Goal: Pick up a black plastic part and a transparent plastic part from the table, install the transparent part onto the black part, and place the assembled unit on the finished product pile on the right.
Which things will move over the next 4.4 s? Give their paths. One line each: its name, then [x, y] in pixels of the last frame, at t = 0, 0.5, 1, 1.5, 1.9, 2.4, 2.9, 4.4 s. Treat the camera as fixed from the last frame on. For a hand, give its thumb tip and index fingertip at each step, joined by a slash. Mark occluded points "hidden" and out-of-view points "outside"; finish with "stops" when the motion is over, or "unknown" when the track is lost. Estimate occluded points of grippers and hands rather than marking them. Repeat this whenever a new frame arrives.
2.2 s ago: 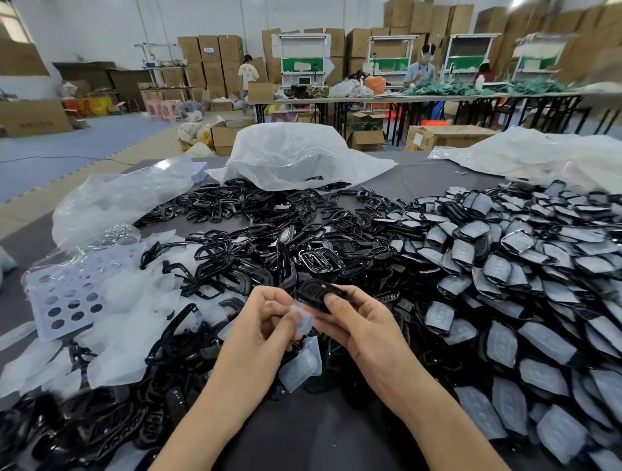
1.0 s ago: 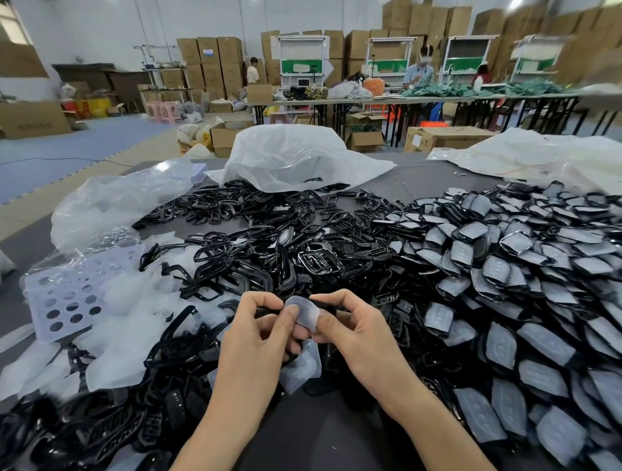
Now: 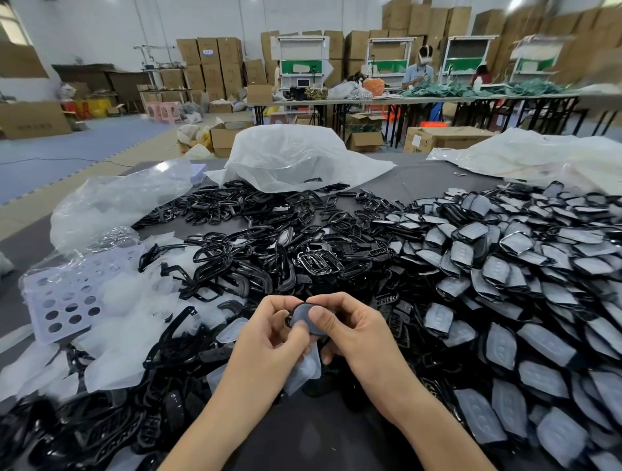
black plastic key fob shell: [313, 317] [317, 317] [316, 311] [321, 318] [326, 335] [345, 323] [316, 322] [524, 233]
translucent plastic cover: [309, 318] [313, 318] [311, 312] [318, 319] [325, 337] [343, 323] [313, 321] [524, 233]
left hand: [306, 323]/[309, 313] [308, 316]/[312, 316] [295, 312]/[303, 314] [303, 317]/[316, 319] [309, 327]/[329, 313] [341, 368]/[367, 349] [315, 318]/[323, 310] [311, 329]/[313, 300]
right hand: [310, 310]/[305, 306] [316, 308]/[305, 307] [320, 302]/[303, 300] [309, 312]/[307, 308] [310, 323]/[321, 327] [332, 305]/[353, 315] [314, 307]/[312, 316] [501, 218]/[540, 228]

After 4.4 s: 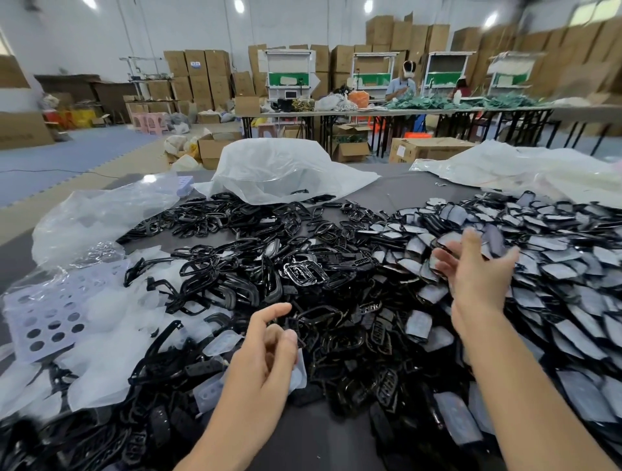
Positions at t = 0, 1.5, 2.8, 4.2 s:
black plastic key fob frame: hidden hidden [353, 300] [333, 300]
left hand: [294, 339]/[297, 310] [282, 331]/[292, 316] [284, 328]/[296, 304] [272, 316]/[275, 313]
right hand: [472, 228]/[508, 236] [291, 328]/[287, 293] [353, 282]/[356, 267] [344, 294]/[326, 286]

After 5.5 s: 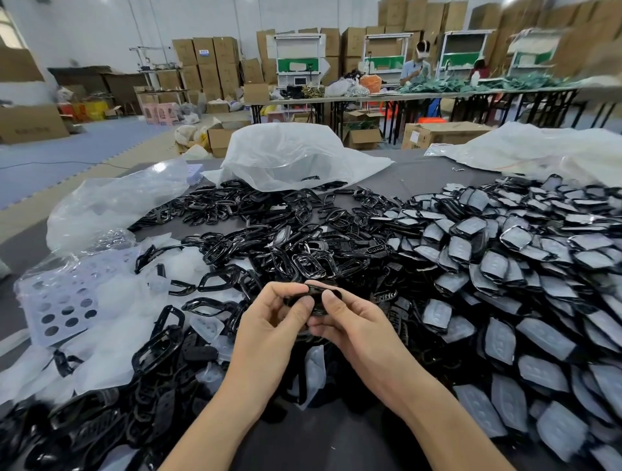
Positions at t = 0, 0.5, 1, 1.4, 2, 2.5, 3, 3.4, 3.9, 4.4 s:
black plastic key fob frame: [317, 298] [311, 305] [346, 283] [346, 284] [341, 285] [337, 283] [316, 301] [313, 299] [311, 312] [322, 312]
translucent plastic cover: [313, 374] [313, 374] [313, 374] [313, 374] [319, 323] [328, 312] [306, 302] [309, 300] [307, 312] [316, 311]
left hand: [309, 301]/[311, 291] [305, 307]/[313, 287] [316, 344]/[319, 343] [305, 339]/[307, 340] [305, 308]/[306, 306] [312, 307]/[324, 301] [294, 294]/[292, 293] [301, 297]/[298, 287] [319, 315]/[317, 297] [298, 310]/[311, 296]
right hand: [323, 292]/[302, 283] [317, 305]/[304, 294] [355, 279]/[347, 272] [352, 281]/[345, 273] [348, 283]/[339, 274] [342, 284]/[333, 276] [313, 300]/[303, 286] [317, 294]/[301, 286] [318, 295]/[312, 297] [314, 306]/[310, 297]

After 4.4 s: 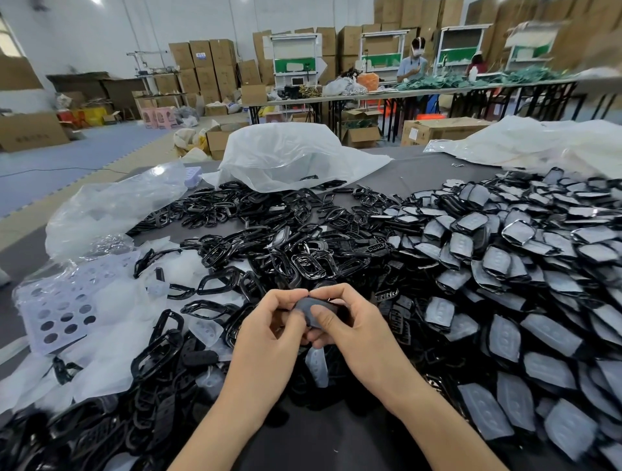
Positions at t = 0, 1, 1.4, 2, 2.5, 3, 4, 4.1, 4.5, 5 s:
black plastic key fob frame: [322, 313] [323, 306] [318, 302] [329, 314] [333, 321] [354, 306] [337, 281] [413, 215] hidden hidden
translucent plastic cover: [316, 312] [320, 306] [315, 303] [325, 314] [332, 322] [353, 306] [335, 279] [411, 213] hidden hidden
left hand: [298, 311]/[311, 297] [297, 307]/[310, 295] [296, 302]/[314, 297] [311, 311]/[326, 300] [313, 312]/[327, 292] [340, 343]/[366, 322] [282, 294]/[295, 283] [276, 293]/[295, 283] [304, 311]/[321, 310] [231, 302]/[209, 283]
right hand: [314, 306]/[309, 298] [317, 305]/[311, 292] [322, 298]/[314, 287] [315, 304]/[314, 303] [320, 304]/[333, 311] [340, 292]/[359, 298] [345, 284]/[339, 285] [421, 223]/[414, 216] [446, 223]/[474, 202] [282, 322]/[270, 310]

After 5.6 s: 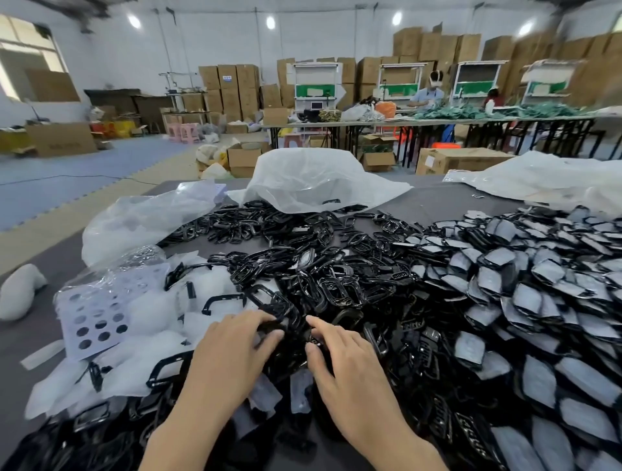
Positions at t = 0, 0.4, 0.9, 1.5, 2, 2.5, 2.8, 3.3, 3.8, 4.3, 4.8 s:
black plastic key fob frame: hidden [341, 345] [362, 323] [372, 323] [361, 331] [351, 332] [352, 324] [328, 329] [322, 329] [316, 330] [347, 317]
black plastic button insert: hidden hidden hidden [283, 386] [294, 318] [288, 339] [296, 334] [308, 326] [315, 330] [315, 331] [343, 315]
left hand: [283, 329]/[278, 321] [309, 319]/[311, 314] [274, 314]/[244, 285] [302, 383]/[300, 385] [278, 309]/[287, 324] [275, 315]/[295, 333] [290, 313]/[284, 340] [306, 327]/[313, 313] [307, 330]/[309, 325] [305, 329]/[303, 319] [278, 322]/[287, 305]
right hand: [308, 344]/[303, 310] [313, 334]/[314, 316] [365, 314]/[359, 289] [367, 309]/[359, 299] [361, 312]/[350, 300] [348, 316]/[341, 312] [351, 317]/[359, 302] [336, 322]/[336, 314] [329, 325]/[329, 312] [324, 328]/[322, 313] [348, 316]/[349, 310]

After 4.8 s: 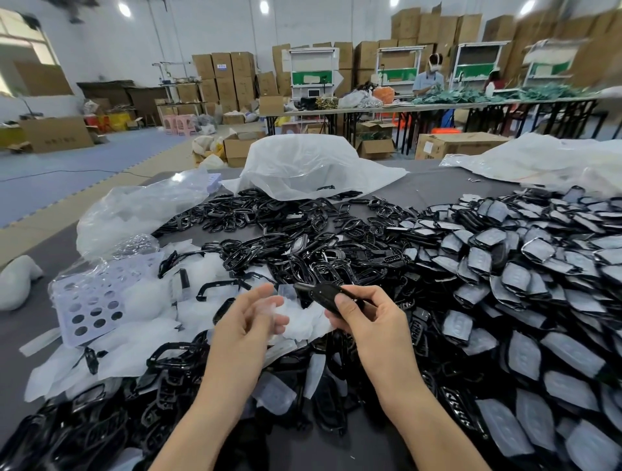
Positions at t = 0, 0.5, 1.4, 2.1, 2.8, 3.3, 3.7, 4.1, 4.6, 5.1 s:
black plastic key fob frame: [336, 298] [339, 295] [330, 299] [311, 309] [314, 308] [308, 316] [322, 308] [313, 313] [317, 310] [320, 313]
translucent plastic cover: [263, 310] [271, 307] [320, 322] [304, 314] [306, 311] [301, 317] [317, 309] [309, 313] [313, 311] [315, 314]
left hand: [269, 304]/[277, 288] [280, 300]/[283, 291] [308, 317]/[307, 309] [302, 311]/[300, 306] [298, 314]/[304, 295] [299, 314]/[301, 310] [299, 312]/[312, 309] [290, 317]/[308, 306] [294, 318]/[311, 302] [296, 323]/[314, 302]
right hand: [338, 297]/[338, 291] [343, 292]/[343, 285] [323, 303]/[320, 292] [315, 312]/[306, 297] [317, 309]/[309, 296] [317, 308]/[302, 298] [317, 309]/[314, 296] [315, 306]/[302, 299] stops

